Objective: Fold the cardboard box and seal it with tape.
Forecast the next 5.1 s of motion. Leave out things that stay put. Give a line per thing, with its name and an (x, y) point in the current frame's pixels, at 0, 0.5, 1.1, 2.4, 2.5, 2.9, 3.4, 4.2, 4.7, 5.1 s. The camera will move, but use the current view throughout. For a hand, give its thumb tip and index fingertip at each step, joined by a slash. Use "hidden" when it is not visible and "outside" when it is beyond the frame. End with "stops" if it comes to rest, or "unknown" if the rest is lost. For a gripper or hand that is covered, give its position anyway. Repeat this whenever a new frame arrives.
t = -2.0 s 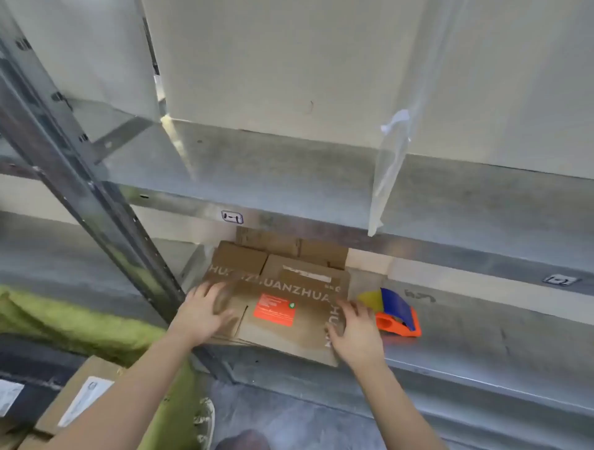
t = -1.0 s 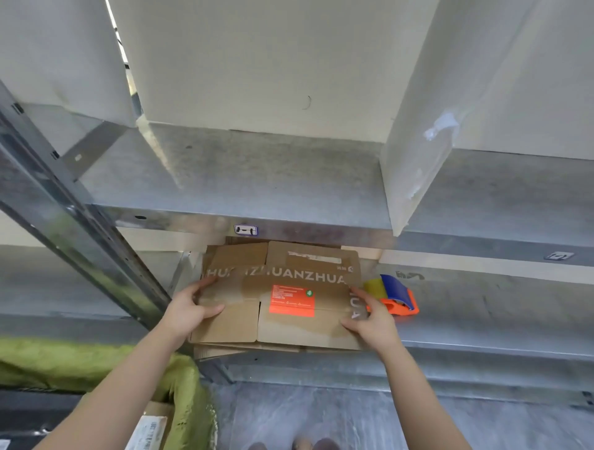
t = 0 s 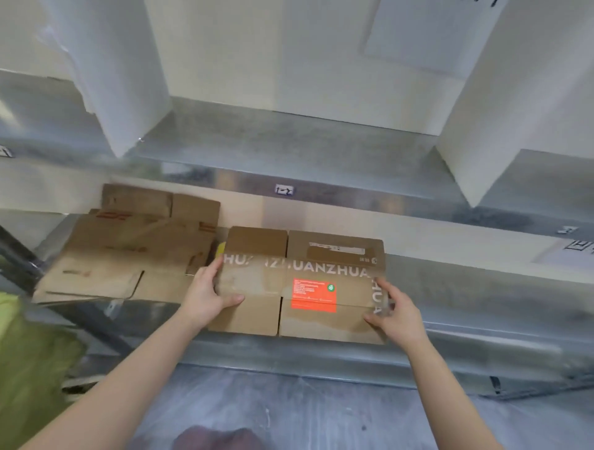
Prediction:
brown cardboard box with orange label: (299, 285) (353, 268) (369, 269) (359, 270) (357, 273) (363, 273) (369, 284) (368, 297) (361, 284) (360, 284)
left hand: (246, 298)/(224, 255) (330, 280)/(297, 239) (355, 269)/(324, 241) (345, 271)/(331, 252) (341, 275)/(316, 235) (345, 275)/(327, 232) (345, 285)/(337, 250) (352, 305)/(338, 266) (344, 280)/(335, 253) (351, 277)/(333, 255)
right hand: (363, 317)/(375, 280) (401, 296)/(426, 260) (413, 280)/(423, 275) (392, 278)/(410, 260) (388, 282)/(411, 257) (396, 287)/(414, 238) (404, 293)/(407, 256) (405, 310)/(409, 272) (396, 285)/(399, 262) (396, 286)/(398, 266)

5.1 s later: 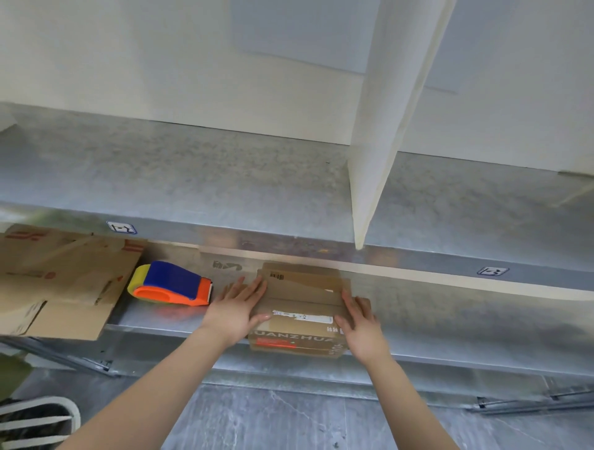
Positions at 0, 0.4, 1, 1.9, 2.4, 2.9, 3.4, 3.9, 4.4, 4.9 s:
blue and orange tape dispenser: (170, 284) (170, 284) (170, 284) (170, 283) (162, 282) (155, 284) (213, 308) (246, 299) (246, 291) (248, 286)
left hand: (274, 309)/(266, 278) (271, 306)/(263, 269) (179, 320)/(179, 291) (169, 293)/(182, 266) (147, 296)/(166, 268) (134, 291)/(156, 262) (196, 331)/(211, 289) (235, 319)/(245, 281) (232, 308)/(242, 274) (238, 302)/(246, 270)
right hand: (336, 313)/(342, 289) (340, 312)/(344, 280) (214, 312)/(219, 285) (206, 303)/(222, 281) (208, 297)/(220, 285) (220, 295)/(214, 298) (363, 317)/(356, 324) (370, 307)/(364, 310) (362, 293)/(357, 293) (353, 276)/(350, 277)

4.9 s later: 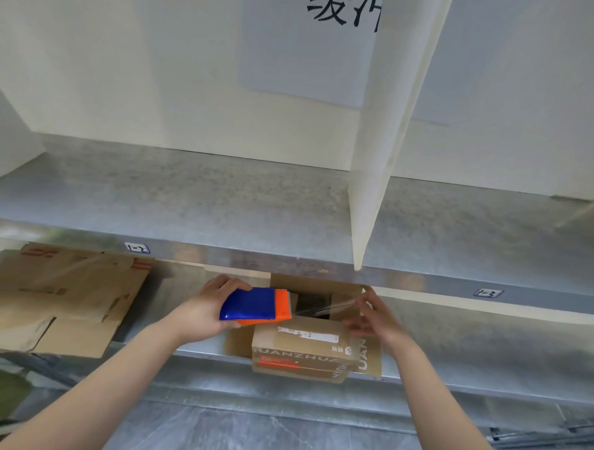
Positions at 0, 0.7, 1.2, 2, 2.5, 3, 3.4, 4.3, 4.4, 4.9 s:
blue and orange tape dispenser: (252, 305) (262, 303) (258, 302) (236, 318) (234, 309) (232, 325) (234, 320) (233, 315) (231, 319) (226, 313)
left hand: (242, 322)/(250, 289) (251, 320)/(261, 286) (242, 322)/(254, 283) (219, 341)/(232, 298) (219, 332)/(229, 293) (217, 344)/(230, 302) (218, 341)/(230, 303) (215, 340)/(230, 297) (215, 344)/(228, 302) (211, 338)/(217, 301)
right hand: (356, 297)/(352, 297) (363, 311)/(365, 319) (384, 307)/(379, 313) (358, 340)/(351, 345) (354, 330)/(347, 335) (347, 338)/(342, 351) (343, 340)/(348, 349) (364, 326)/(357, 326) (357, 330)/(351, 332) (355, 320)/(348, 325)

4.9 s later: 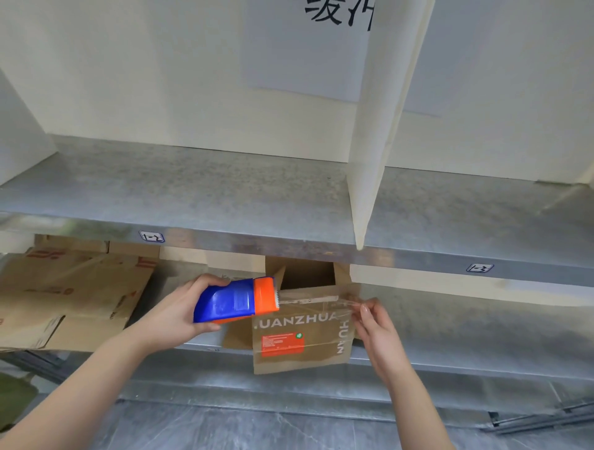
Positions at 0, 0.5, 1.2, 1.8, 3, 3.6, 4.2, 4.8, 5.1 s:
blue and orange tape dispenser: (235, 301) (238, 310) (239, 307) (216, 300) (134, 304) (150, 309) (137, 307) stops
left hand: (221, 326)/(226, 289) (226, 336)/(232, 295) (225, 331)/(233, 293) (202, 326)/(210, 288) (117, 317)/(135, 287) (127, 329)/(152, 304) (239, 335)/(250, 300) (291, 338)/(287, 306) (289, 322)/(273, 289)
right hand: (357, 305)/(350, 310) (357, 311)/(349, 316) (356, 317)/(351, 323) (341, 294)/(339, 295) (221, 325)/(225, 322) (223, 328)/(225, 320) (262, 330)/(261, 307) (336, 333)/(344, 311) (338, 325)/(344, 309)

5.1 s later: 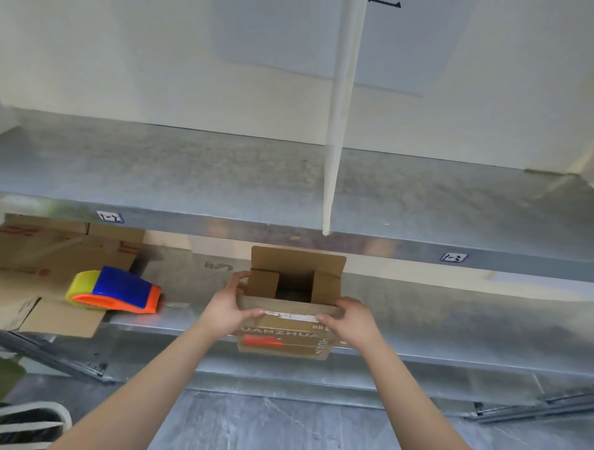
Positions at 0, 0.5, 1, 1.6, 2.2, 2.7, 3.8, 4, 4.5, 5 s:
brown cardboard box with orange label: (291, 304) (293, 308) (304, 318) (298, 313) (295, 311) (295, 310) (301, 312) stops
blue and orange tape dispenser: (115, 290) (115, 290) (115, 290) (115, 290) (115, 290) (115, 290) (115, 290) (119, 293) (129, 295) (120, 309)
left hand: (266, 309)/(252, 276) (266, 302)/(258, 256) (276, 325)/(283, 291) (281, 324)/(281, 286) (281, 325)/(271, 280) (269, 334)/(269, 281) (146, 320)/(149, 284) (100, 322)/(111, 278) (110, 305)/(119, 274) (79, 322)/(103, 291)
right hand: (317, 313)/(325, 297) (323, 320)/(345, 274) (342, 328)/(348, 296) (324, 315)/(340, 285) (319, 330)/(326, 295) (319, 322)/(327, 289) (201, 313)/(202, 285) (179, 312)/(183, 286) (186, 309)/(195, 296) (200, 305)/(200, 305)

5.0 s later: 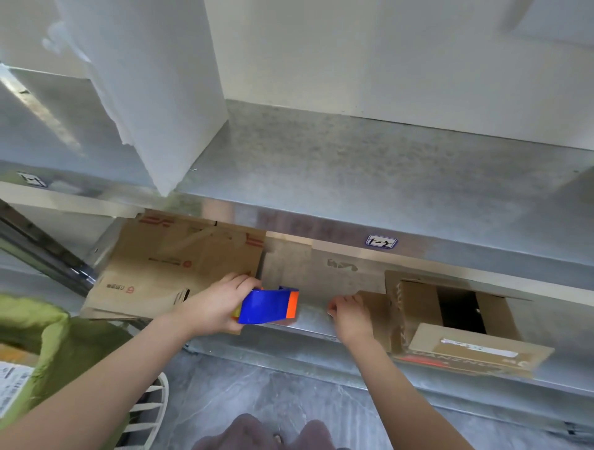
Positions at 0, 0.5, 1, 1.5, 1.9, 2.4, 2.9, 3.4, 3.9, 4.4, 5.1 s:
brown cardboard box with orange label: (459, 327) (459, 327) (459, 327) (459, 327) (459, 327) (451, 331) (442, 329) (439, 326) (443, 327) (438, 326) (432, 325)
blue and orange tape dispenser: (265, 307) (264, 304) (254, 286) (321, 296) (402, 321) (399, 312) (406, 297) (405, 299) (415, 299) (419, 298) (421, 302)
left hand: (242, 323)/(259, 291) (243, 322)/(258, 286) (234, 310)/(244, 272) (299, 328)/(314, 276) (390, 354)/(421, 306) (395, 343)/(422, 297) (406, 321)/(420, 278) (424, 320)/(420, 295) (427, 319)/(433, 295) (433, 316)/(446, 289) (431, 321)/(449, 292)
right hand: (334, 308)/(332, 307) (336, 319)/(340, 301) (343, 310)/(349, 312) (453, 336)/(466, 341) (530, 351)/(542, 359) (513, 333)/(525, 340) (512, 332)/(523, 338) (514, 320)/(517, 325) (527, 321)/(531, 326) (512, 322)/(508, 331) (505, 351)/(516, 308)

